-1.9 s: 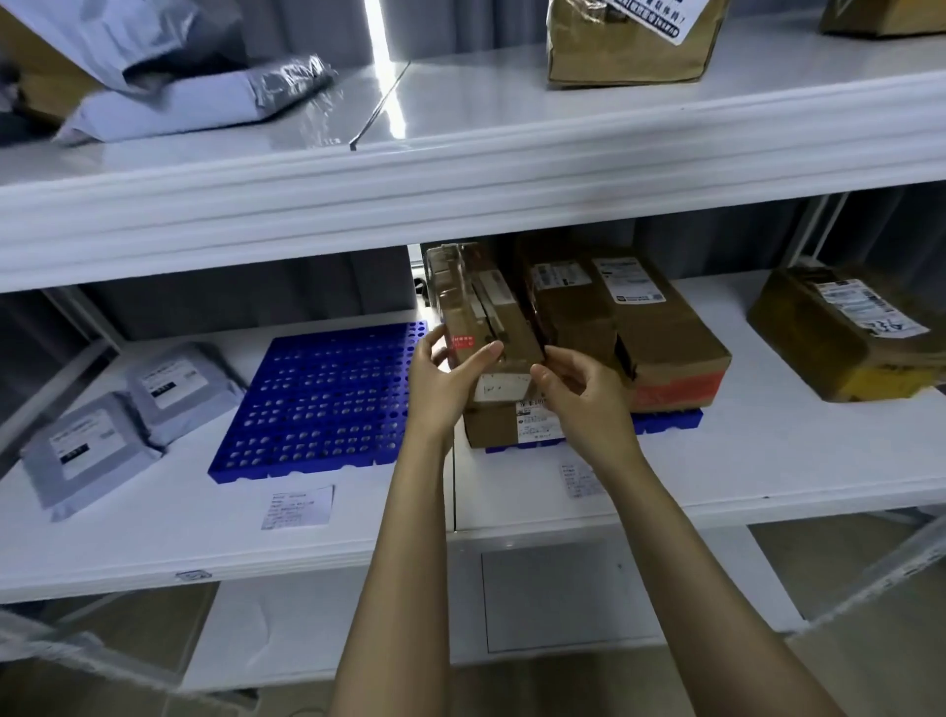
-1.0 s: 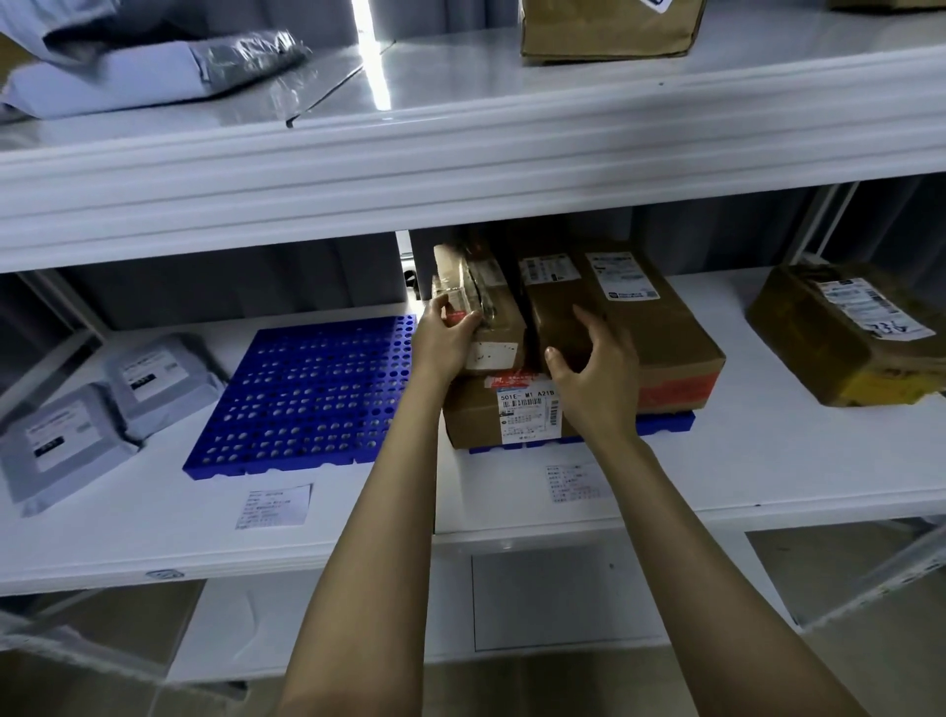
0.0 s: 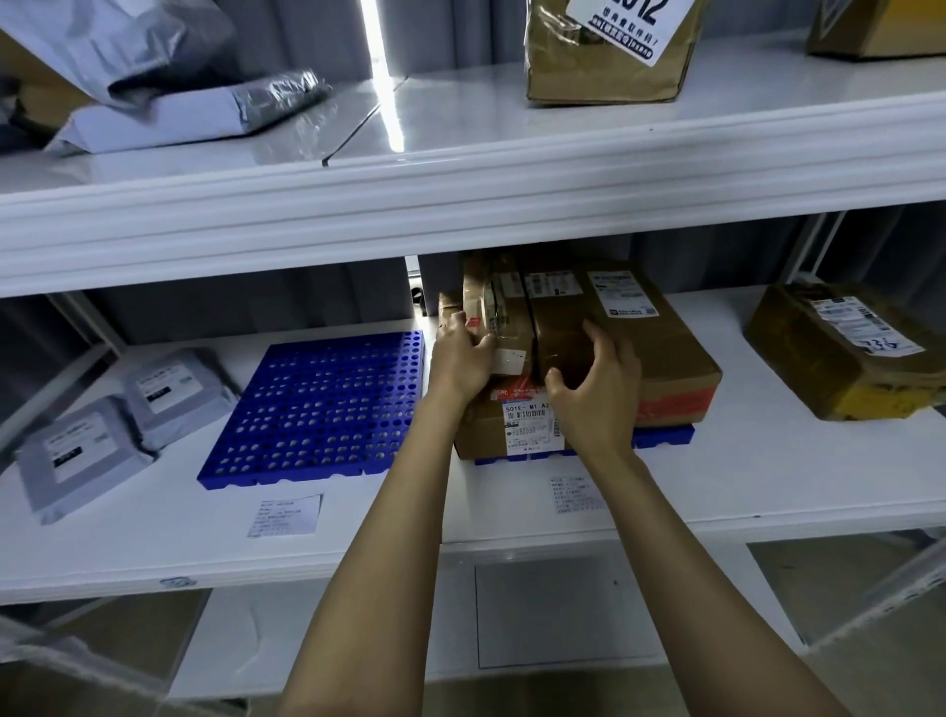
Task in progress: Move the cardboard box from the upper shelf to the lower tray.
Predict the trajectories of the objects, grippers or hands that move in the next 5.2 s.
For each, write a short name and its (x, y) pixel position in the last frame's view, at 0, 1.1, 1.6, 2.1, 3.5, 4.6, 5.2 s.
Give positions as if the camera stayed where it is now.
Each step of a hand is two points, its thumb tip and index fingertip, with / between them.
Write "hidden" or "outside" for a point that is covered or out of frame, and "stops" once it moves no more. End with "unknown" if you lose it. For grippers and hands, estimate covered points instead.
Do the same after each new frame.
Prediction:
small cardboard box with large white label: (37, 81) (37, 81) (37, 81) (50, 9) outside (364, 513) (504, 447)
left hand: (494, 333)/(470, 318) outside outside outside outside (257, 530)/(288, 502) (483, 457)/(456, 437)
right hand: (550, 363)/(588, 319) outside outside (65, 53)/outside outside (381, 554)/(404, 476) (568, 449)/(571, 450)

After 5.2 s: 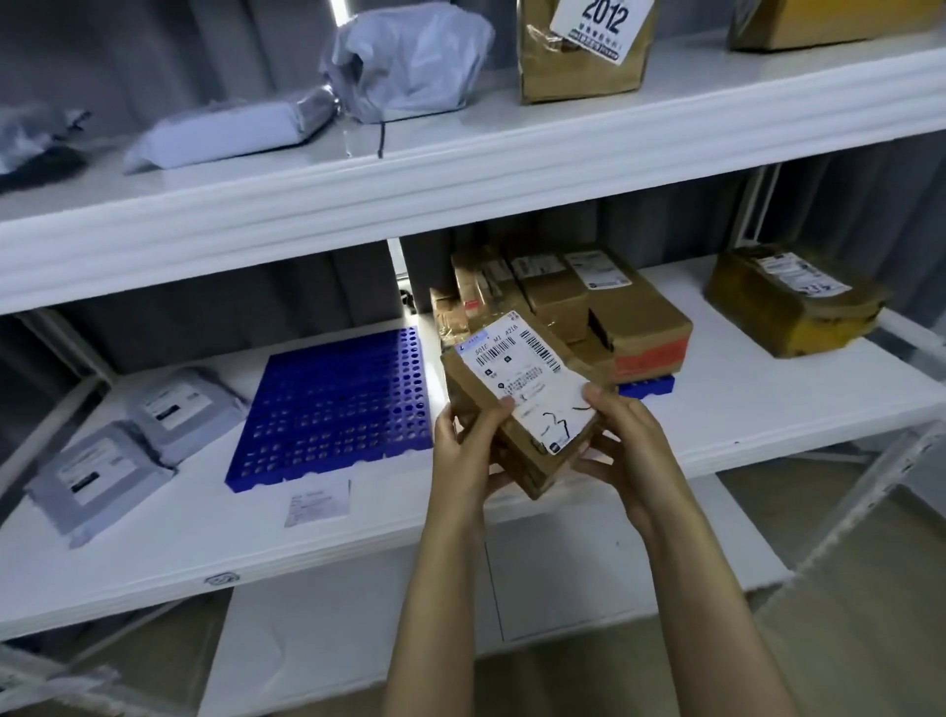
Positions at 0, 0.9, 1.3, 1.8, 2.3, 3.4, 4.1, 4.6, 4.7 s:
small cardboard box with large white label: (522, 399) (679, 295) (703, 252) (632, 247) (611, 249) stops
long cardboard box with 2012 sticker: (584, 41) (584, 41) (584, 41) (584, 41) (584, 41) (584, 41) (584, 41) (599, 1) outside
left hand: (513, 398)/(481, 394) (676, 312)/(634, 302) (654, 308)/(634, 304) (634, 289)/(617, 280) (617, 296)/(604, 287) (850, 242)/(838, 211) outside outside outside
right hand: (581, 385)/(579, 393) (711, 303)/(701, 301) (729, 251)/(725, 260) (656, 213)/(653, 238) (642, 215)/(639, 238) (855, 175)/(849, 160) (710, 5)/outside (656, 29)/outside (663, 28)/outside

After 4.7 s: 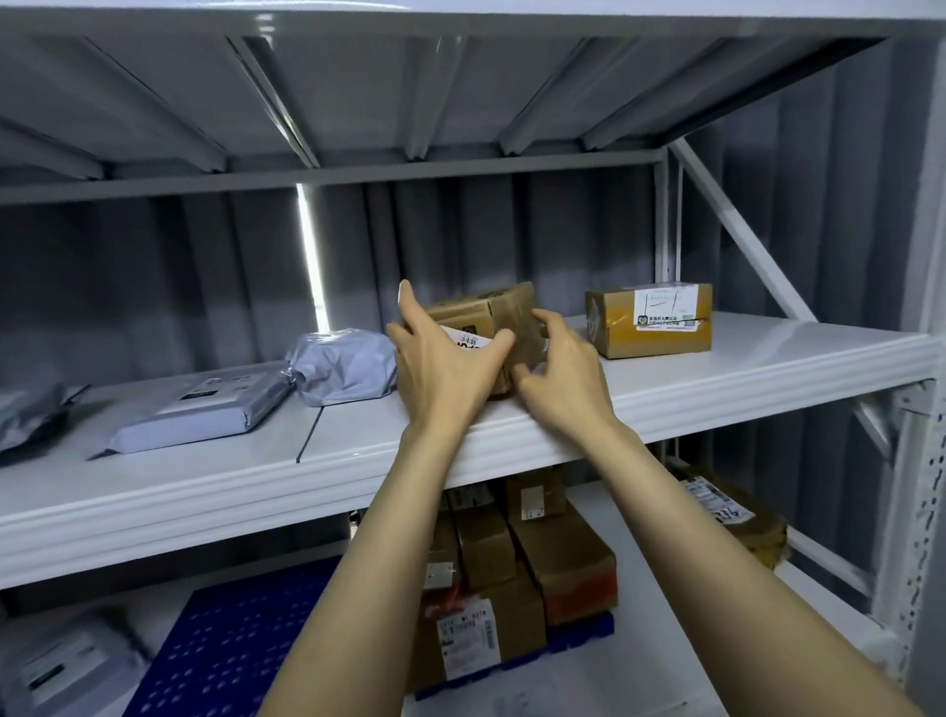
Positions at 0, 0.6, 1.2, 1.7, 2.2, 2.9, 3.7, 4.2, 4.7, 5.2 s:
long cardboard box with 2012 sticker: (480, 334) (481, 321) (463, 675) outside outside (524, 716) (519, 645) (470, 592) (455, 562) (453, 569)
left hand: (504, 329)/(407, 279) (367, 353)/(374, 333) outside/(324, 609) outside/(329, 660) outside/(391, 689) outside/(420, 675) (467, 697)/(422, 606) (407, 623)/(395, 597) (404, 597)/(389, 577) (403, 593)/(390, 579)
right hand: (517, 362)/(535, 307) (611, 311)/(586, 309) outside/(545, 618) (558, 691)/(541, 652) (622, 662)/(563, 658) (619, 666)/(592, 631) (595, 602)/(576, 591) (532, 544)/(533, 549) (510, 519)/(506, 525) (511, 533)/(501, 541)

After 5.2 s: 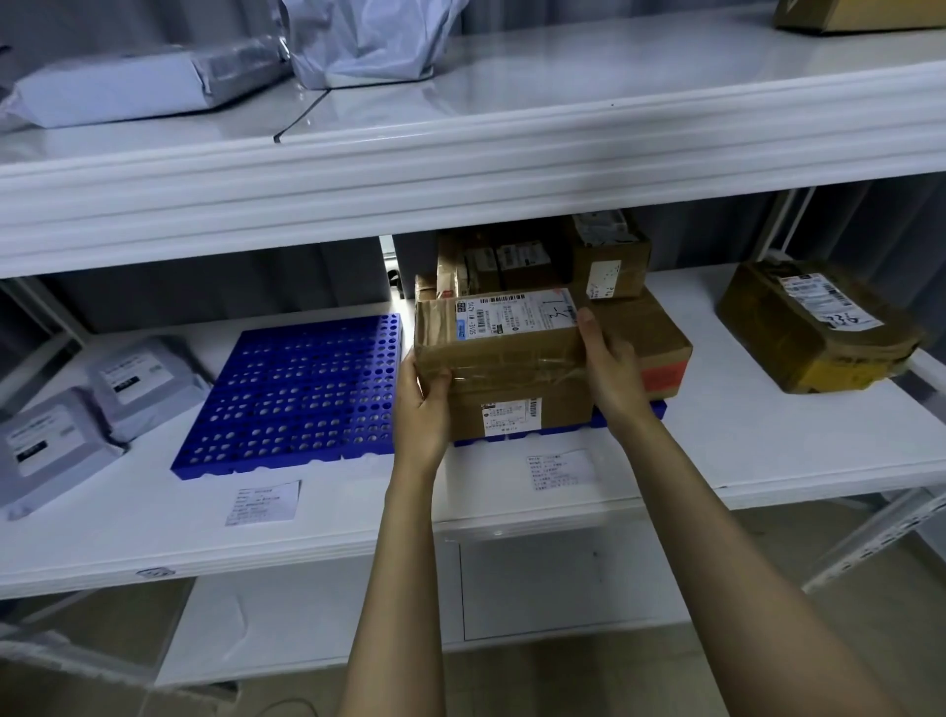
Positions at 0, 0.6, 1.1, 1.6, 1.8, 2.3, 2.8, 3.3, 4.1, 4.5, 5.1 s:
small yellow-sided cardboard box: (862, 13) (862, 13) (862, 13) (862, 13) (862, 13) (862, 13) outside outside outside (791, 460) (673, 435)
left hand: (445, 357)/(431, 342) (444, 359)/(427, 352) (456, 364)/(423, 351) (453, 379)/(409, 357) (459, 383)/(413, 347) (869, 211)/(892, 46) outside outside outside (798, 449)/(721, 351) (691, 465)/(616, 368)
right hand: (582, 308)/(566, 316) (581, 315)/(568, 314) (584, 322)/(570, 324) (592, 332)/(579, 328) (618, 337)/(612, 324) outside outside outside outside outside/(939, 404) (788, 422)/(745, 405)

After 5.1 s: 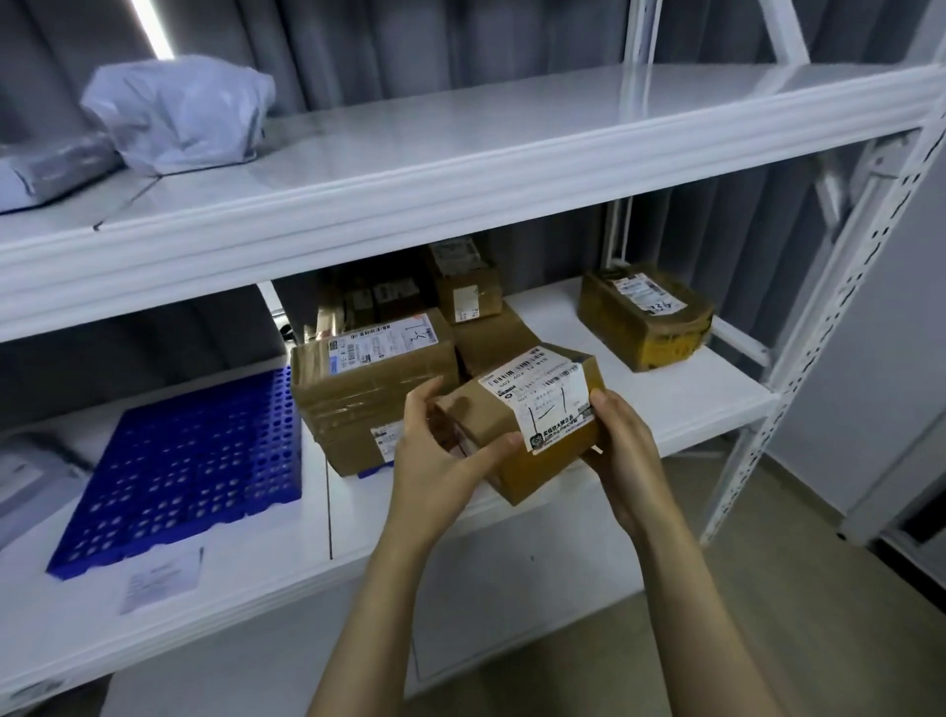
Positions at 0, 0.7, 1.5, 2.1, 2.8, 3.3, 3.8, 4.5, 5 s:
small yellow-sided cardboard box: (525, 420) (545, 373) (540, 337) (505, 325) (495, 320) stops
left hand: (517, 436)/(454, 372) (573, 422)/(494, 349) (575, 380)/(511, 330) (490, 355)/(484, 349) (489, 346)/(470, 340) (494, 348)/(467, 328) (513, 342)/(487, 331) (603, 325)/(586, 305) (601, 327)/(583, 305)
right hand: (587, 389)/(570, 383) (586, 350)/(588, 354) (572, 318)/(568, 322) (541, 294)/(537, 309) (519, 310)/(522, 311) (518, 311)/(522, 308) (549, 304)/(552, 298) (641, 307)/(682, 295) (638, 323)/(698, 293)

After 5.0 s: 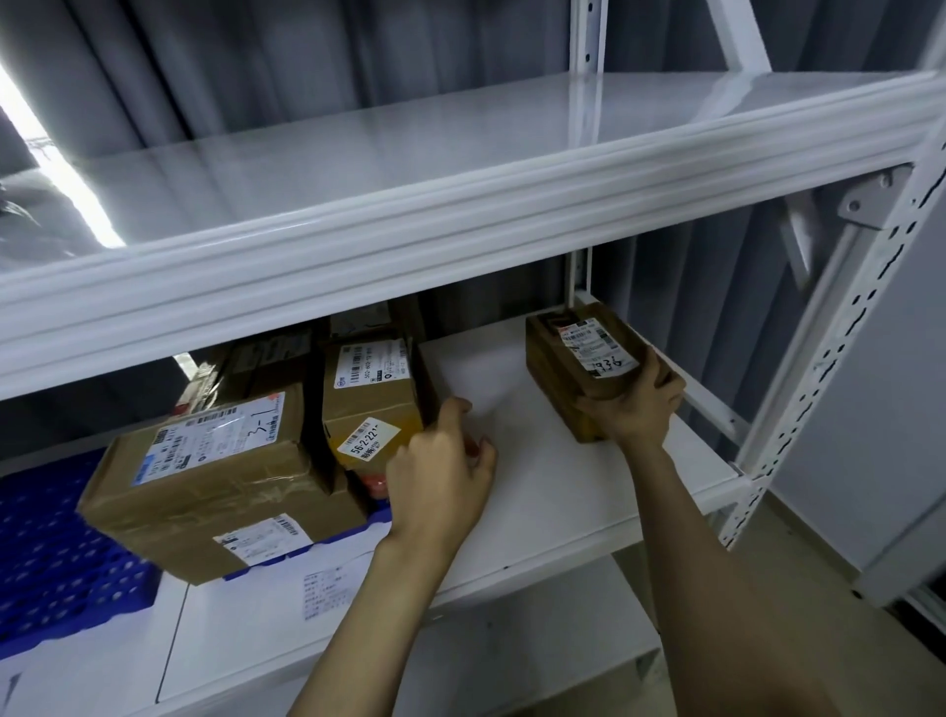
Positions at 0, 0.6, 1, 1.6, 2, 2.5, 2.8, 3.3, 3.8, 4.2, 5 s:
dark cardboard box with yellow tape and 936 label: (591, 368) (616, 461) (583, 613) outside outside outside outside outside outside outside outside
left hand: (485, 422)/(468, 390) (574, 468)/(526, 460) (473, 527)/(446, 500) outside outside outside outside outside outside outside outside
right hand: (573, 388)/(648, 350) (629, 533)/(714, 460) outside/(730, 598) outside outside/(302, 710) outside/(221, 668) outside/(132, 598) outside outside outside outside

